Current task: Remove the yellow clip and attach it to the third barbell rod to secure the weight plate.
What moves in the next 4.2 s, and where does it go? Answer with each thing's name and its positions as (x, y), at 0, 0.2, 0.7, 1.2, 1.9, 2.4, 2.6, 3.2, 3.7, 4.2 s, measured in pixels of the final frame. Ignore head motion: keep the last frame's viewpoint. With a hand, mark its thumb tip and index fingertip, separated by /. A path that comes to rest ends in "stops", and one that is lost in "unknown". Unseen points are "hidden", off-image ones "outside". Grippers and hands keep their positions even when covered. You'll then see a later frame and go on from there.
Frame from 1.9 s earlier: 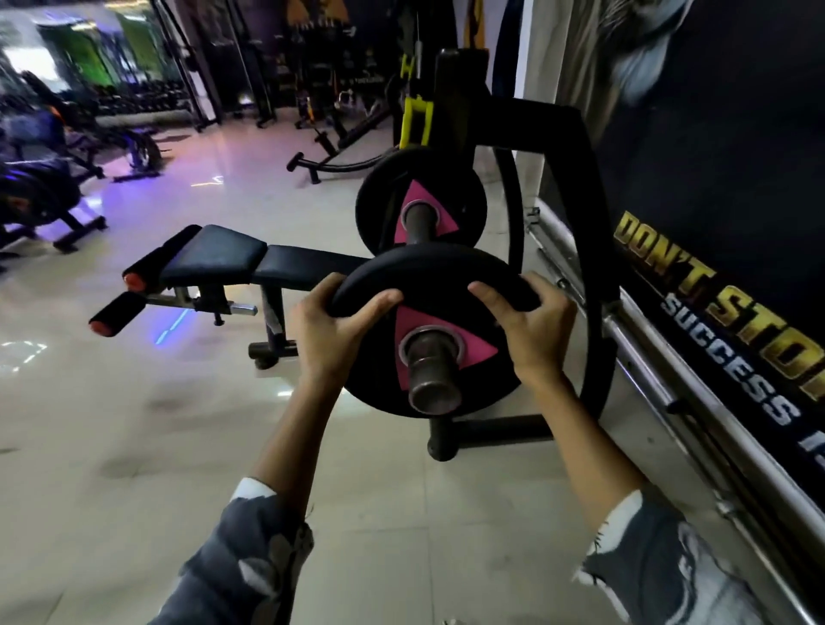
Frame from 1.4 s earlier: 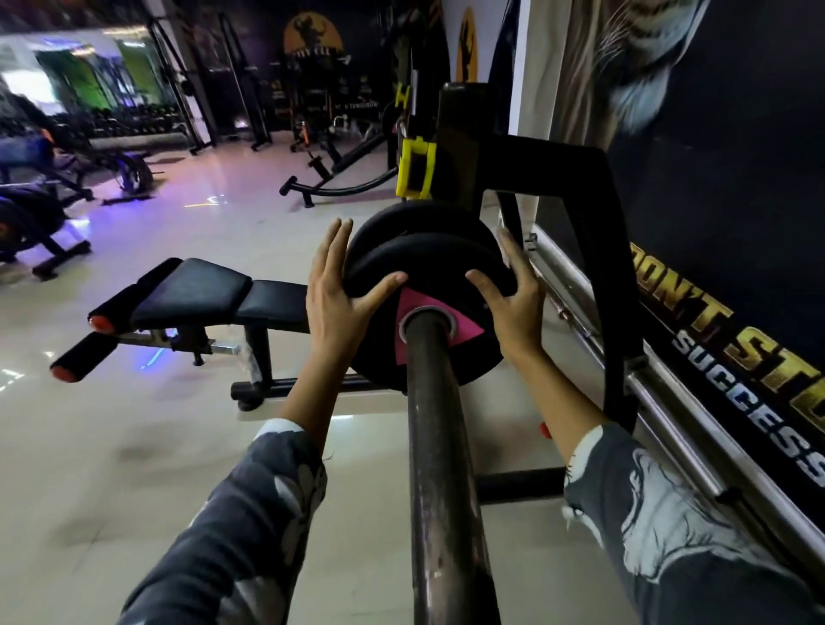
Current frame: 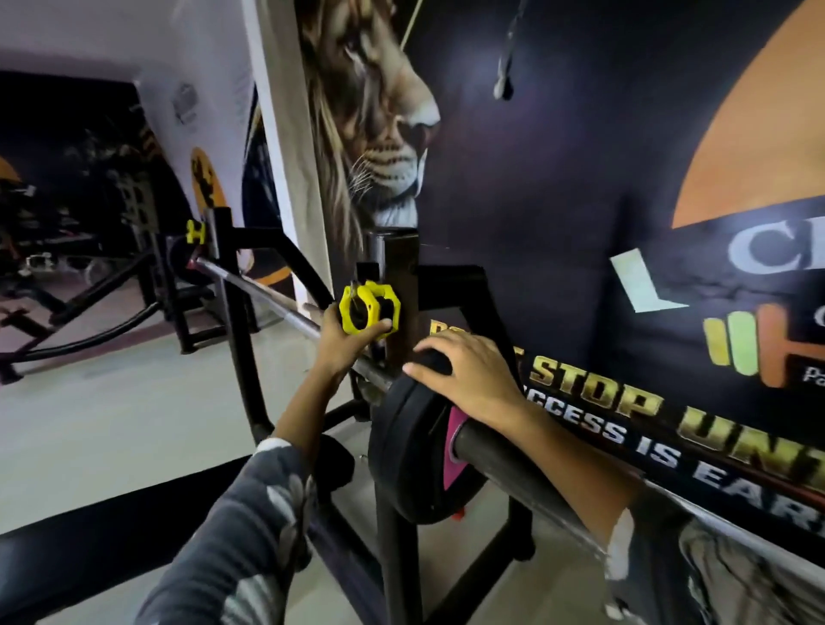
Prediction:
yellow barbell clip: (370, 308) (367, 307) (321, 322) (487, 429) outside outside outside (665, 541) (532, 439) (522, 440)
left hand: (387, 326)/(364, 307) (386, 324)/(352, 302) (338, 332)/(307, 311) (503, 447)/(415, 397) (812, 538)/(731, 505) outside outside (626, 569)/(582, 539) (526, 417)/(511, 472) (477, 412)/(459, 452)
right hand: (404, 364)/(414, 347) (405, 364)/(415, 352) (407, 361)/(414, 352) (509, 370)/(487, 361) (812, 502)/(749, 476) outside outside (643, 516)/(601, 484) (510, 445)/(491, 431) (519, 438)/(497, 404)

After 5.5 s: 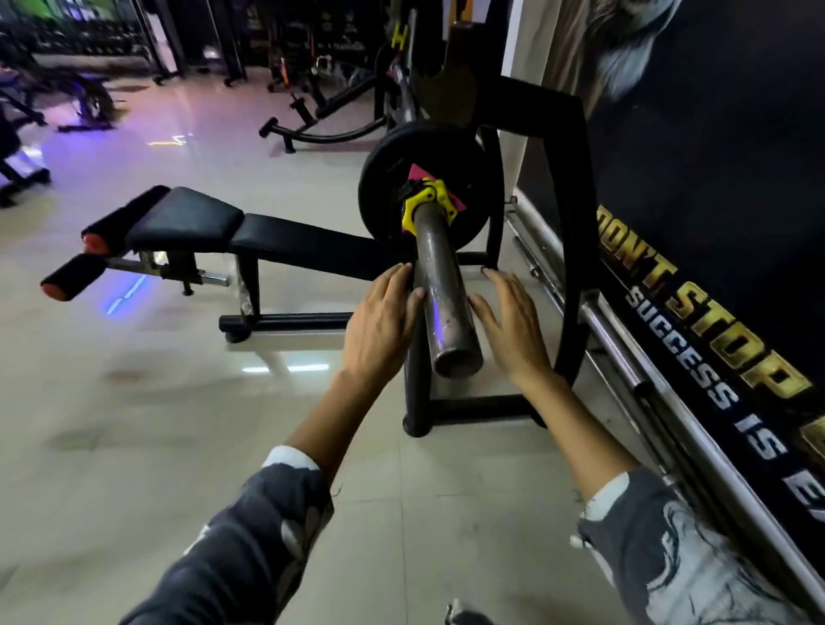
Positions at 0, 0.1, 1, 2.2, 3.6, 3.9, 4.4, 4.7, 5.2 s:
left hand: (419, 288)/(408, 264) (422, 317)/(409, 289) outside outside outside (52, 136)/(57, 139) (143, 117)/(148, 120) (192, 110)/(196, 112) (261, 104)/(266, 106)
right hand: (473, 295)/(486, 269) (478, 323)/(487, 296) outside outside outside/(2, 155) (59, 140)/(63, 145) (146, 118)/(150, 123) (192, 110)/(196, 116) (262, 105)/(265, 110)

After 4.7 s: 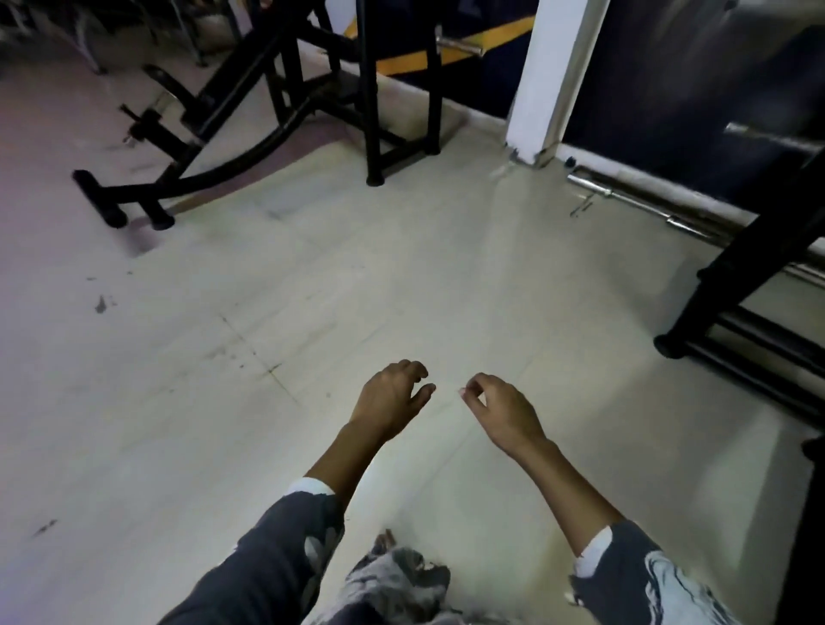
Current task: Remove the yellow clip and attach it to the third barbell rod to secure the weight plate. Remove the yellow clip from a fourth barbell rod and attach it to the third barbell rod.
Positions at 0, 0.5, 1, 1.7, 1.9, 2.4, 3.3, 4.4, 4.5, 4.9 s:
left hand: (430, 383)/(423, 374) (503, 220)/(499, 218) (600, 128)/(598, 128) outside outside outside outside outside outside outside
right hand: (464, 388)/(470, 393) (525, 226)/(527, 232) (619, 135)/(618, 146) outside outside outside outside outside outside (711, 1)/outside

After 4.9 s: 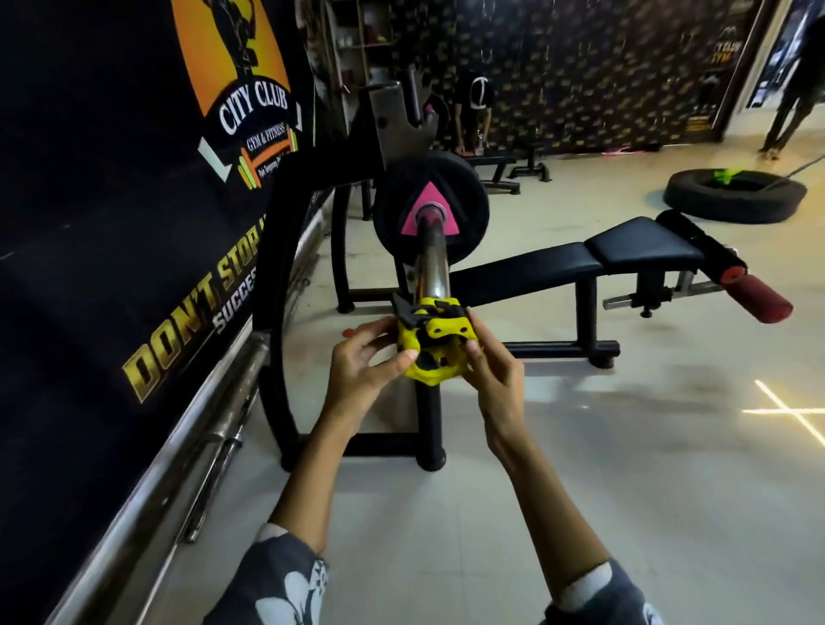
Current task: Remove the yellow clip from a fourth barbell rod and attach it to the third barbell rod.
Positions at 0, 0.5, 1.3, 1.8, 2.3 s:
yellow barbell clip: (433, 340) (430, 261) (430, 214) stops
left hand: (416, 354)/(405, 320) (416, 267)/(414, 240) (428, 216)/(408, 154) (428, 214)/(407, 156) (422, 213)/(405, 177)
right hand: (464, 344)/(468, 309) (454, 277)/(454, 263) (461, 195)/(437, 231) (454, 212)/(442, 229) (454, 221)/(462, 221)

